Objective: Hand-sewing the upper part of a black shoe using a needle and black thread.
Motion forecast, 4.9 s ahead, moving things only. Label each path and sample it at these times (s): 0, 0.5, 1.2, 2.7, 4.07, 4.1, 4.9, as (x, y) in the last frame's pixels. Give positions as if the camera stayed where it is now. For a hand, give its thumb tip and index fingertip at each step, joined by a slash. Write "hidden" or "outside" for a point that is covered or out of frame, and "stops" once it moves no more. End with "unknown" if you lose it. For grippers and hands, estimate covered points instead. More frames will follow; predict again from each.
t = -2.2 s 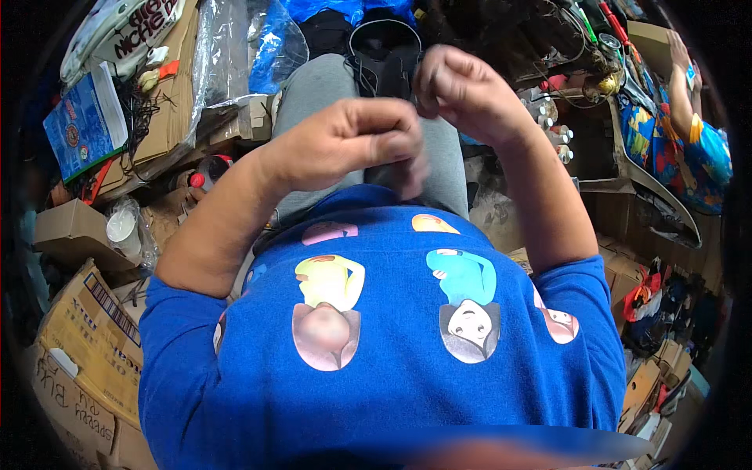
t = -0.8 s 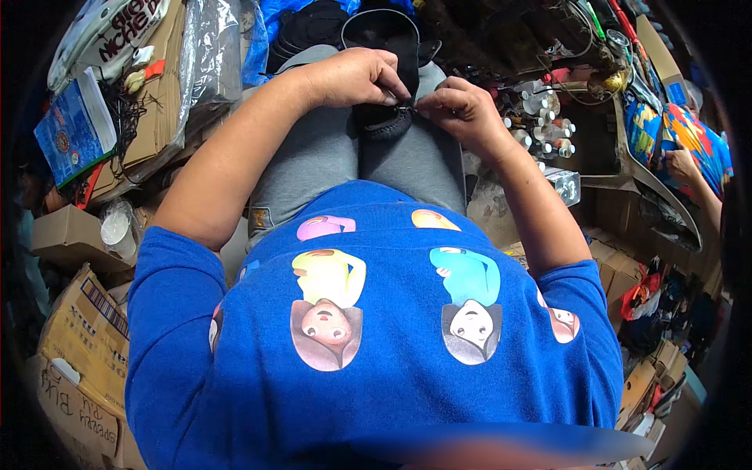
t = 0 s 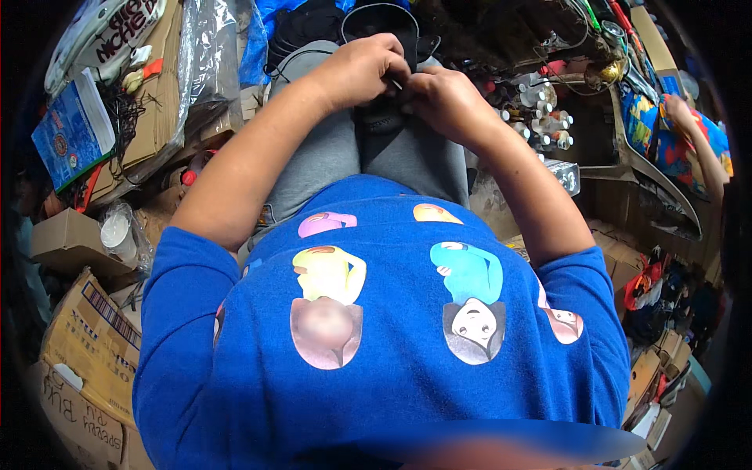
black thread: (303, 54) (378, 96) (402, 93) (417, 111) (414, 105) (412, 103) (408, 110)
left hand: (388, 87)/(404, 74) (279, 86)/(257, 96) (239, 35)/(251, 46) (413, 101)/(420, 86) (398, 93)/(419, 86) (397, 92)/(419, 84) (358, 99)/(372, 92)
right hand: (411, 103)/(408, 96) (590, 116)/(551, 88) (523, 102)/(529, 87) (421, 126)/(436, 123) (424, 111)/(422, 102) (419, 110)/(419, 102) (450, 122)/(419, 106)

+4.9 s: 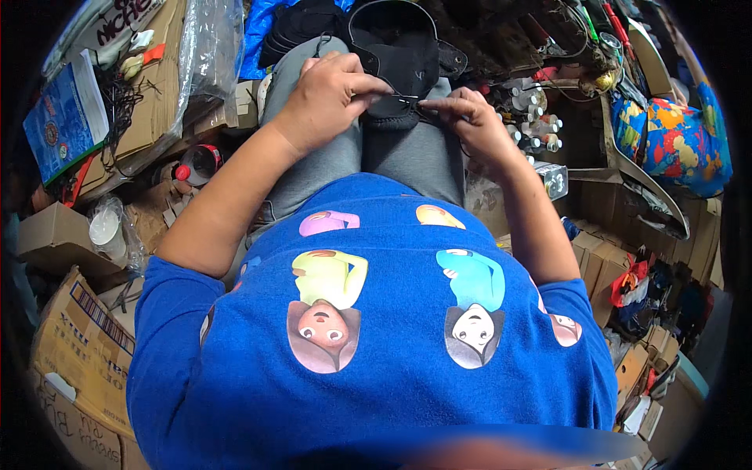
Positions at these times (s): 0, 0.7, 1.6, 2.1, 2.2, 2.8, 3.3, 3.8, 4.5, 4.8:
black thread: (414, 108) (415, 109) (410, 100) (414, 99) (414, 99) (428, 107) (421, 104) (432, 112) (428, 100) (422, 98)
steel sewing needle: (415, 103) (418, 103) (398, 100) (395, 97) (395, 97) (362, 94) (335, 93) (364, 85) (408, 74) (412, 83)
steel sewing needle: (403, 96) (402, 100) (415, 105) (433, 103) (442, 102) (461, 80) (456, 102) (444, 96) (425, 86) (426, 89)
left hand: (365, 95)/(380, 89) (376, 94)/(390, 89) (388, 105)/(387, 95) (373, 92)/(377, 85) (376, 94)/(380, 88) (380, 101)/(390, 97) (297, 95)/(312, 88) (368, 96)/(368, 98) (407, 87)/(423, 61) (398, 97)/(401, 81)
right hand: (452, 122)/(423, 105) (441, 115)/(420, 101) (419, 112)/(416, 102) (443, 106)/(446, 105) (440, 112)/(441, 102) (471, 78)/(474, 76) (476, 108)/(472, 105) (447, 117)/(453, 123) (443, 93)/(432, 86) (442, 97)/(433, 87)

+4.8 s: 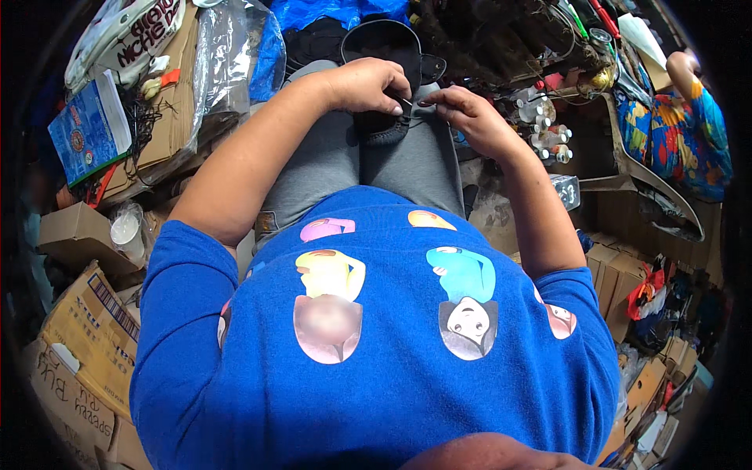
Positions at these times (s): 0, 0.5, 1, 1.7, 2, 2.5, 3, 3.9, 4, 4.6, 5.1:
black thread: (416, 113) (412, 121) (405, 124) (297, 85) (413, 124) (418, 122) (413, 120) (413, 119) (415, 124) (421, 122) (424, 137)
steel sewing needle: (405, 100) (398, 104) (393, 113) (422, 117) (435, 119) (452, 134) hidden hidden hidden (447, 135) (418, 109)
steel sewing needle: (419, 105) (412, 116) (407, 121) (394, 102) (382, 108) (362, 119) hidden hidden hidden hidden (405, 93)
left hand: (393, 113)/(395, 98) (395, 116)/(399, 105) (386, 119)/(405, 113) (387, 111)/(403, 94) (352, 144)/(362, 115) (355, 121)/(357, 107) (297, 31)/(306, 59) (403, 102)/(408, 81) (404, 104)/(408, 83) (406, 101)/(404, 81) (396, 99)/(406, 93)
right hand: (434, 110)/(426, 102) (432, 120)/(425, 109) (421, 131)/(414, 119) (410, 124)/(403, 118) (445, 124)/(442, 132) (451, 139)/(453, 135) (439, 134)/(455, 145) (416, 123)/(428, 117) (425, 132)/(436, 128) (442, 140)/(462, 148) (444, 123)/(429, 108)

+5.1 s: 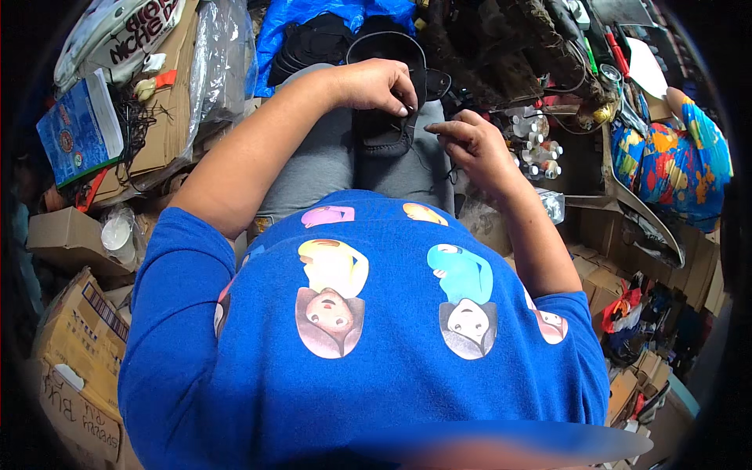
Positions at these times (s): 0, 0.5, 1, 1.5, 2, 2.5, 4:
black thread: (425, 157) (427, 159) (422, 154) (395, 126) (351, 117) (361, 121) (417, 148)
steel sewing needle: (423, 129) (422, 129) (413, 126) (408, 127) (401, 126) (398, 125) (406, 124)
steel sewing needle: (410, 110) (411, 111) (369, 107) (323, 105) (276, 107) (358, 135) (391, 125)
left hand: (402, 116)/(411, 110) (401, 117)/(411, 111) (399, 118)/(410, 112) (371, 83)/(397, 73) (259, 117)/(278, 96) (335, 139)/(340, 133) (374, 129)/(378, 121)
right hand: (447, 147)/(433, 130) (447, 141)/(435, 128) (438, 136)/(421, 123) (419, 135)/(414, 124) (430, 152)/(411, 131) (429, 154)/(410, 136) (422, 140)/(413, 123)

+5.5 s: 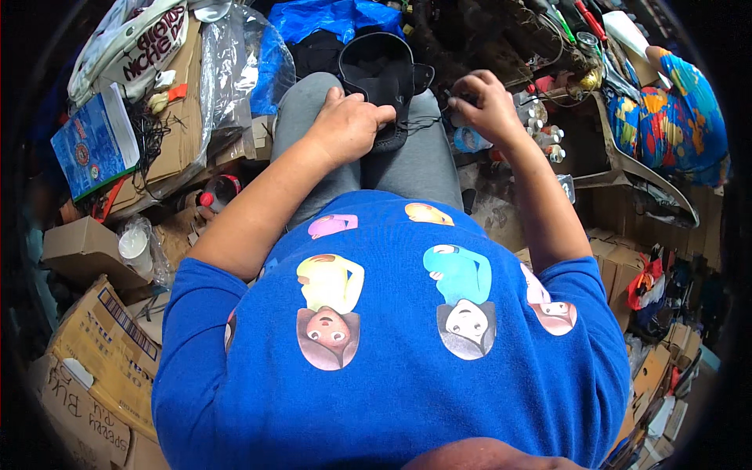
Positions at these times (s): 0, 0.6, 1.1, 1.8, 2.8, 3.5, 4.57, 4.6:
black thread: (418, 122) (404, 123) (404, 124) (417, 140) (435, 131) (410, 127) (403, 125) (403, 125)
steel sewing needle: hidden (291, 131) hidden hidden hidden (395, 113) hidden hidden
steel sewing needle: (447, 108) (465, 120) (454, 137) (412, 114) hidden (410, 123) hidden hidden
left hand: (371, 125)/(384, 123) (283, 135)/(289, 126) (248, 119)/(260, 100) (398, 115)/(401, 96) (393, 123)/(395, 114) (392, 124)/(399, 114) (388, 119)/(400, 102) (389, 118)/(400, 100)
right hand: (452, 101)/(457, 90) (474, 128)/(475, 125) (463, 141)/(462, 133) (427, 114)/(422, 106) (528, 142)/(517, 135) (425, 123)/(420, 115) (412, 128)/(405, 127) (410, 126)/(402, 124)

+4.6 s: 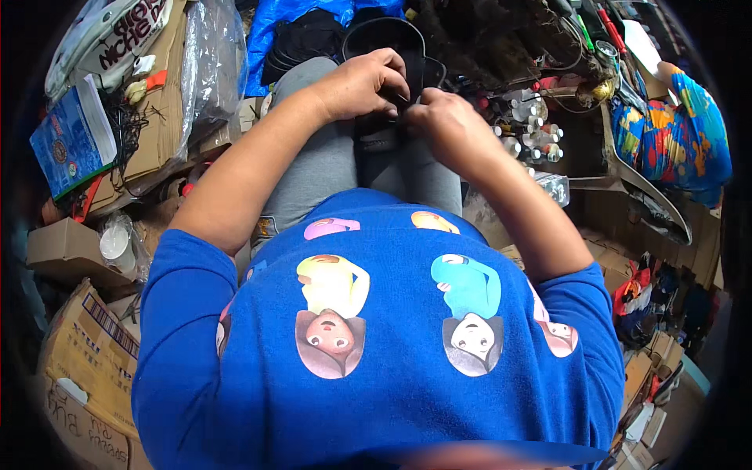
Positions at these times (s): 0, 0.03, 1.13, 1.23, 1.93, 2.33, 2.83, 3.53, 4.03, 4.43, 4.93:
black thread: (407, 120) (406, 120) (405, 123) (420, 129) (394, 122) (415, 130) (410, 128) (408, 123) (407, 122) (399, 114) (360, 99)
steel sewing needle: hidden hidden hidden hidden (426, 133) (424, 119) (412, 116) (409, 114) (413, 118) (408, 114) (397, 114)
left hand: (390, 112)/(406, 95) (392, 111)/(406, 92) (280, 39)/(297, 59) (265, 70)/(268, 79) (384, 160)/(382, 138) (397, 95)/(409, 76) (396, 99)/(405, 87) (391, 109)/(409, 101) (392, 109)/(410, 97) (383, 88)/(407, 76) (350, 124)/(359, 115)
right hand: (417, 124)/(409, 122) (415, 122)/(406, 119) (468, 163)/(475, 168) (510, 142)/(488, 134) (437, 142)/(450, 139) (445, 134)/(434, 121) (435, 126)/(423, 116) (437, 128)/(420, 114) (429, 127)/(420, 113) (417, 121)/(416, 110) (423, 138)/(406, 119)

